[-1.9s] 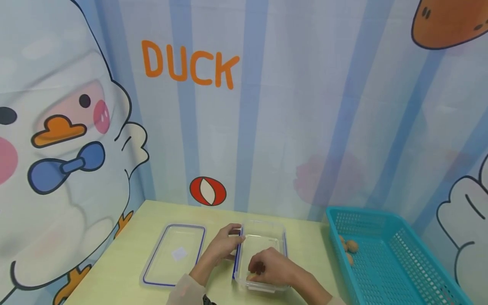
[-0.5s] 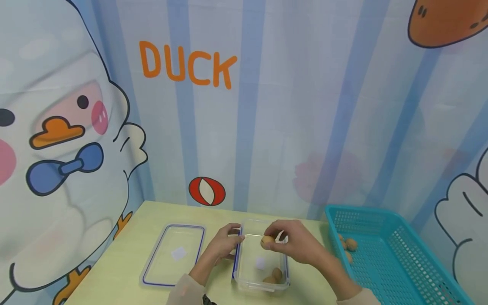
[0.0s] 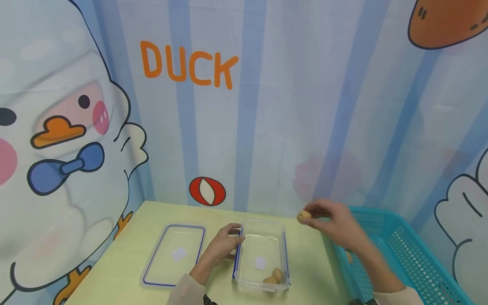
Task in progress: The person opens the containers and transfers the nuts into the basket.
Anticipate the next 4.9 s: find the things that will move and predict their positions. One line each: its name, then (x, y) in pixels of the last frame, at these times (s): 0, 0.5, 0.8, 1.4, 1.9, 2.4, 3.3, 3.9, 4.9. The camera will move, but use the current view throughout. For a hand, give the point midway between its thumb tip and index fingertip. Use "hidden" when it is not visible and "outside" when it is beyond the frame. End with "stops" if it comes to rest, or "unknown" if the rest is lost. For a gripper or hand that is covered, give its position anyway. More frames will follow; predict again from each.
walnut: (304, 217) (336, 209) (344, 208) (350, 224) (340, 235) stops
right hand: (296, 212) (327, 203) (334, 203) (341, 216) (342, 216) (326, 200) (268, 239) (263, 263) (264, 270)

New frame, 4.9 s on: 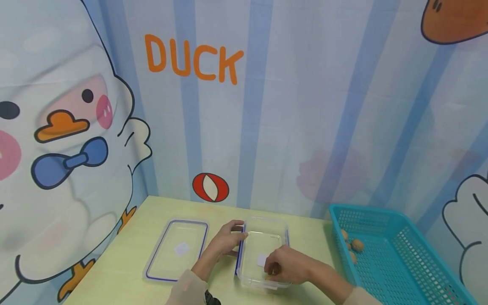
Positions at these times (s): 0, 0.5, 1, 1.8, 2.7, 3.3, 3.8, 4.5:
walnut: (272, 273) (267, 275) (270, 249) (330, 210) (356, 216) (357, 223) (374, 238) (374, 238)
right hand: (266, 267) (262, 264) (266, 239) (323, 202) (347, 208) (345, 213) (347, 209) (295, 211)

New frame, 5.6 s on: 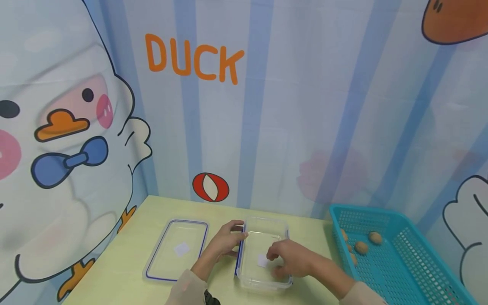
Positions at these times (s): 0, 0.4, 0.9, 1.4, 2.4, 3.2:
walnut: (279, 273) (279, 271) (275, 265) (284, 241) (357, 216) hidden
right hand: (269, 257) (273, 261) (268, 254) (277, 232) (346, 207) unknown

